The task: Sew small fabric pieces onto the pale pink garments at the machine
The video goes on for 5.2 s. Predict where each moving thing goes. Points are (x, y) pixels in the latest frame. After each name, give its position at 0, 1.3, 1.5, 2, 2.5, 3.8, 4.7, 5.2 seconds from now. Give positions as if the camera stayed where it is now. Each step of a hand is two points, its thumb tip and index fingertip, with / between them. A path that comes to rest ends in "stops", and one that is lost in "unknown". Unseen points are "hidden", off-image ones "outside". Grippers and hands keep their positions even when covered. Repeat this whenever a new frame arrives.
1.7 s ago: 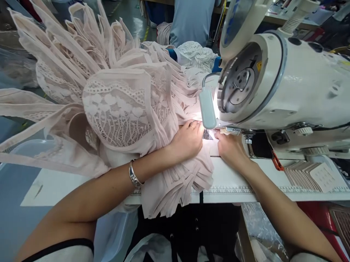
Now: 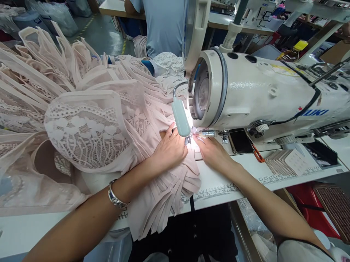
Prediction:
bundle of pale pink lace garments: (123, 135) (111, 129) (115, 132) (113, 135) (115, 134) (116, 136) (115, 132) (115, 131)
small pink fabric piece: (297, 162) (297, 162) (297, 162) (295, 162) (304, 161) (202, 149) (195, 151) (197, 149)
right hand: (202, 146)/(192, 141) (186, 160)/(193, 160) (191, 158)/(195, 151) (276, 157)/(282, 156) (305, 156)/(300, 158) (212, 155)/(207, 156) (199, 143)/(200, 148) (199, 148)/(195, 149)

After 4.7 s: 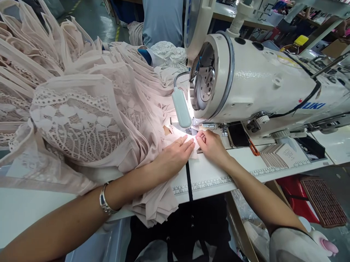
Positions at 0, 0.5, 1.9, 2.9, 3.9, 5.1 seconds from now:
left hand: (180, 148)/(194, 144) (184, 148)/(193, 147) (187, 144)/(193, 142) (181, 139)/(184, 142) (181, 140)/(189, 140) (179, 141)/(188, 143)
right hand: (198, 137)/(198, 142) (198, 141)/(193, 143) (200, 137)/(189, 135) (204, 140)/(191, 138) (206, 139)/(194, 140) (202, 143)/(191, 146)

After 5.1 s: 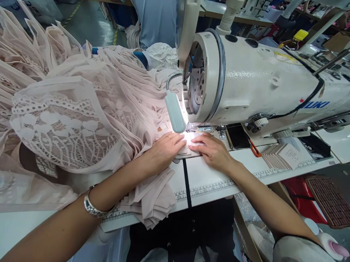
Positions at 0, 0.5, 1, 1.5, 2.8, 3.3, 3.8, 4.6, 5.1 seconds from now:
bundle of pale pink lace garments: (104, 127) (103, 127) (106, 128) (108, 126) (111, 126) (108, 128) (110, 128) (113, 129) (103, 129)
small pink fabric piece: (190, 143) (190, 142) (191, 146) (193, 146) (194, 145) (193, 144) (193, 142) (197, 144) hidden
left hand: (176, 145)/(185, 147) (176, 143)/(184, 143) (177, 143)/(177, 153) (177, 143)/(177, 153) unknown
right hand: (200, 146)/(188, 149) (201, 145)/(188, 145) (201, 143)/(187, 139) (200, 142)/(187, 137) (206, 144)/(189, 139) (205, 143)/(188, 136) (204, 143)/(188, 135) (201, 138)/(193, 134) (280, 151)/(281, 154)

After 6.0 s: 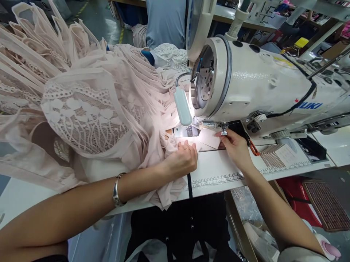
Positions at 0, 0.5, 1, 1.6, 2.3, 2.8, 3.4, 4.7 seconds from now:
small pink fabric piece: (209, 139) (204, 140) (202, 141) (192, 141) (195, 140) (196, 141) (198, 141) (193, 135)
left hand: (186, 149)/(193, 145) (182, 146)/(185, 150) (185, 150)/(192, 142) (180, 141)/(188, 135) (187, 149)/(196, 141) (188, 146)/(194, 144) (189, 143)/(195, 141) (181, 136)/(183, 141)
right hand: (221, 136)/(215, 136) (212, 144)/(209, 149) (211, 142)/(208, 144) (197, 136)/(199, 141) (198, 138)/(194, 139) (201, 140)/(189, 136) (203, 138)/(190, 133) (203, 139)/(191, 139)

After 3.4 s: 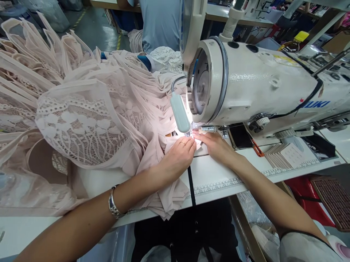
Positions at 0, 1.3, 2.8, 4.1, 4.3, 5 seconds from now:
small pink fabric piece: (198, 146) (192, 140) (193, 141) (193, 147) (194, 146) (198, 146)
left hand: (190, 148)/(196, 144) (181, 141)/(183, 146) (185, 147)/(188, 150) (183, 138)/(184, 142) (179, 136)/(180, 145) (171, 141)/(177, 141)
right hand: (204, 141)/(190, 137) (203, 143)/(192, 143) (204, 147)/(194, 152) (203, 144)/(190, 140) (204, 143)/(188, 137) (201, 137)/(193, 133)

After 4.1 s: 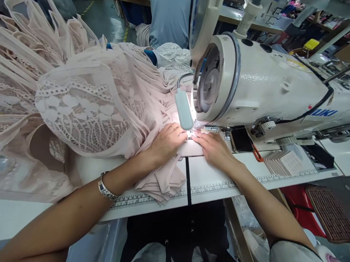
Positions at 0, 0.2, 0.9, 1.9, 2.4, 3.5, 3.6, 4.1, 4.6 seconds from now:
small pink fabric piece: (193, 146) (194, 145) (198, 146) (197, 143) (196, 143) (200, 146) (201, 146) hidden hidden
small pink fabric piece: (293, 162) (293, 162) (293, 162) (293, 162) (293, 162) (293, 162) (293, 162) (298, 158) (254, 152)
left hand: (184, 136)/(184, 140) (179, 134)/(180, 144) (171, 139)/(177, 139) (175, 133)/(178, 142) (178, 136)/(179, 145) (168, 142)/(180, 145) (168, 141)/(179, 144) (181, 150)/(182, 155) (180, 146)/(188, 148)
right hand: (204, 144)/(190, 139) (204, 143)/(189, 136) (202, 137)/(194, 132) (204, 142)/(193, 134) (198, 141)/(192, 133) (206, 143)/(201, 136) (217, 146)/(212, 139) (294, 157)/(290, 161) unknown

